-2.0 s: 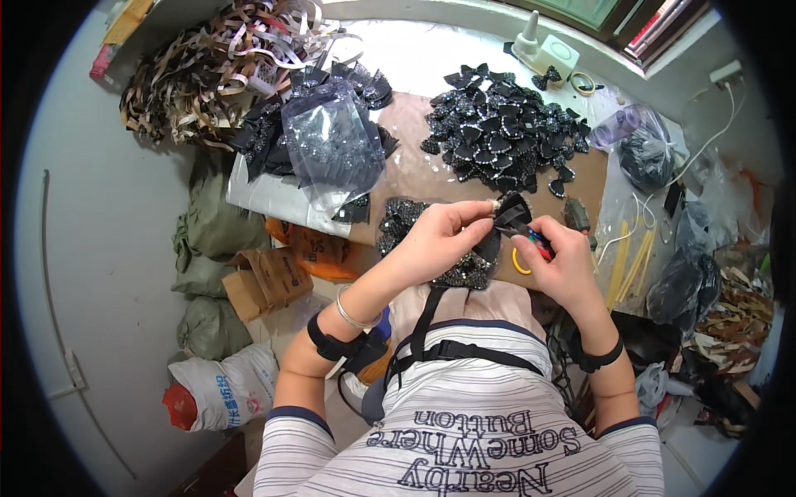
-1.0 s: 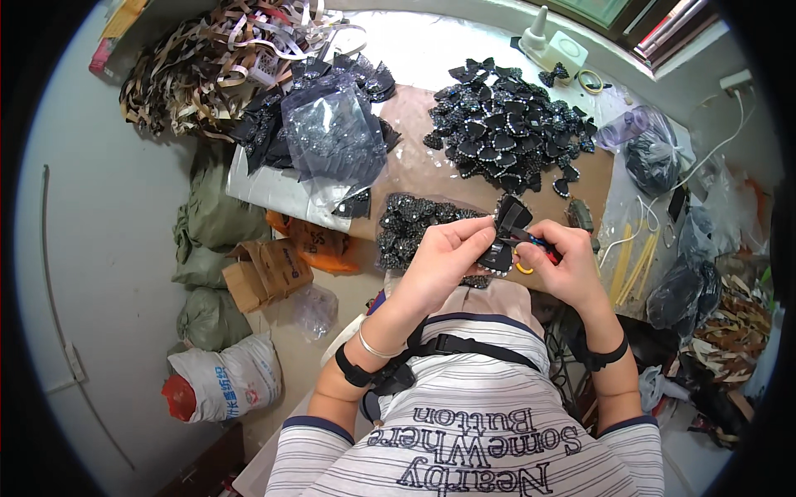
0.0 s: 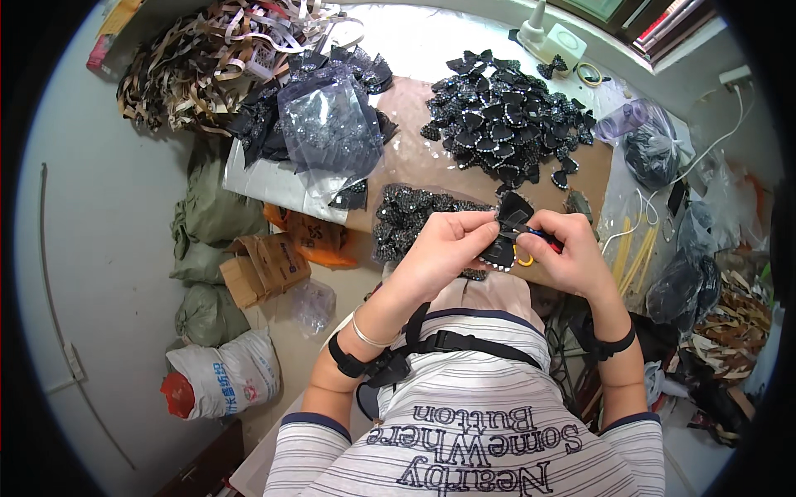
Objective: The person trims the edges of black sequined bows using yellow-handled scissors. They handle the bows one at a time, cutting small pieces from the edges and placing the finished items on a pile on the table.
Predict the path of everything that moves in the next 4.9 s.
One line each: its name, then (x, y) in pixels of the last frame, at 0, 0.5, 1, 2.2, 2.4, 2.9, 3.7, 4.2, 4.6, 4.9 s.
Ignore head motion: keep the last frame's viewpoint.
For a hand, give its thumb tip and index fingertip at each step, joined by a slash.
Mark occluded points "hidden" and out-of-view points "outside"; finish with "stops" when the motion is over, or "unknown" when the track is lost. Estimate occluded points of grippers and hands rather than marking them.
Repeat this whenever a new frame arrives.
red and blue thread snips: (540, 235) (532, 241) (524, 247) (544, 222) (547, 224) (547, 216) (547, 259) (518, 231) (522, 234) (523, 236)
black sequined bow: (506, 230) (498, 219) (500, 223) (531, 197) (537, 200) (536, 184) hidden hidden hidden hidden
black sequined bow: hidden hidden hidden hidden hidden hidden (467, 212) (481, 225) (483, 228) (488, 224)
left hand: (495, 227)/(508, 224) (487, 220)/(499, 205) (485, 231)/(491, 209) (515, 201)/(524, 188) (521, 204)/(531, 190) (523, 184)/(532, 176) (462, 221)/(462, 217) (477, 231)/(491, 222) (476, 230)/(496, 228) (483, 230)/(500, 229)
right hand: (521, 242)/(531, 240) (523, 233)/(523, 258) (523, 237)/(526, 269) (543, 200)/(537, 233) (546, 203)/(541, 235) (550, 197)/(542, 229) (549, 237)/(536, 259) (503, 234)/(519, 233) (504, 238)/(519, 233) (508, 241)/(525, 234)

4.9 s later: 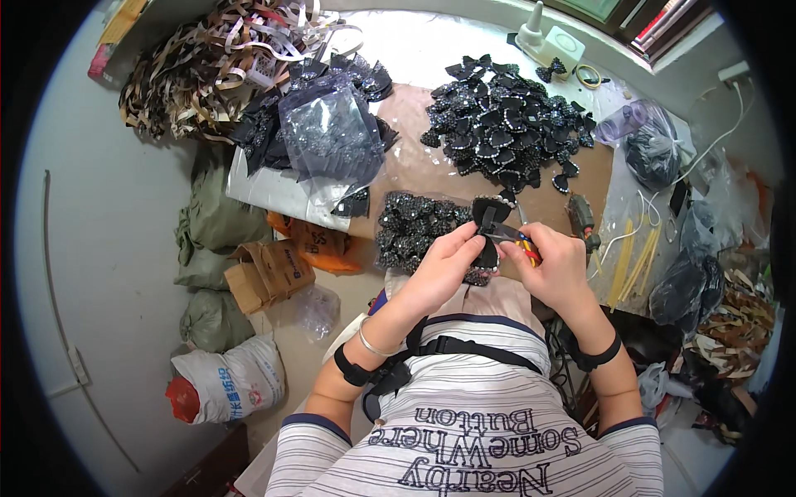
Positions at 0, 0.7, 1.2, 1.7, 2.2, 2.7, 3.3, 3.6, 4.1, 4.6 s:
red and blue thread snips: (522, 242) (529, 246) (531, 245) (533, 244) (535, 243) (528, 235) (560, 250) (549, 256) (518, 248) (526, 253)
black sequined bow: (488, 231) (498, 243) (509, 218) (504, 215) (507, 221) (508, 213) hidden hidden hidden hidden
left hand: (482, 237)/(500, 236) (491, 247)/(511, 244) (503, 237)/(520, 221) (492, 239)/(509, 211) (493, 240)/(511, 222) (494, 230)/(511, 212) (479, 230)/(464, 227) (489, 238)/(475, 231) (476, 228)/(484, 220) (480, 232)/(490, 223)
right hand: (506, 248)/(525, 240) (511, 252)/(522, 251) (524, 217)/(523, 238) (527, 228)/(532, 257) (525, 223)/(528, 258) (524, 213)/(527, 250) (565, 232)/(551, 256) (556, 237)/(538, 261) (501, 250)/(507, 255) (509, 257)/(523, 258)

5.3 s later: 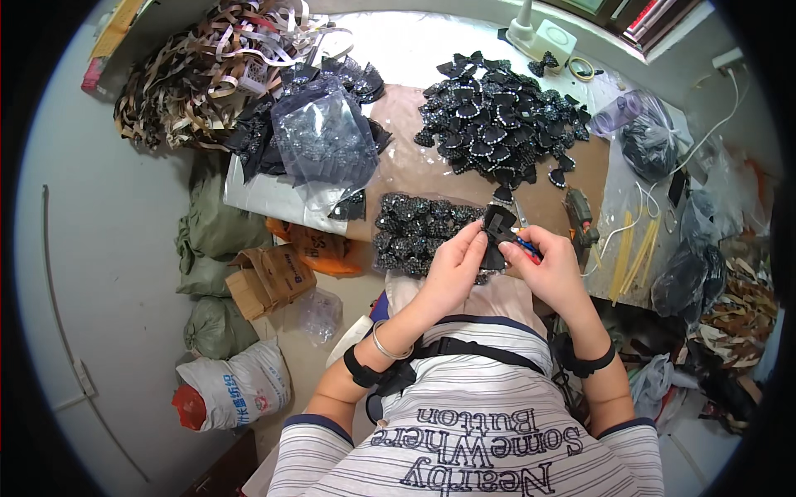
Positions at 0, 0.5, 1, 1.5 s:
left hand: (483, 235)/(492, 226) (483, 235)/(509, 238) (486, 238)/(506, 232) (479, 246)/(498, 222)
right hand: (504, 250)/(518, 250) (509, 256)/(518, 254) (515, 249)/(515, 260) (516, 256)/(518, 281)

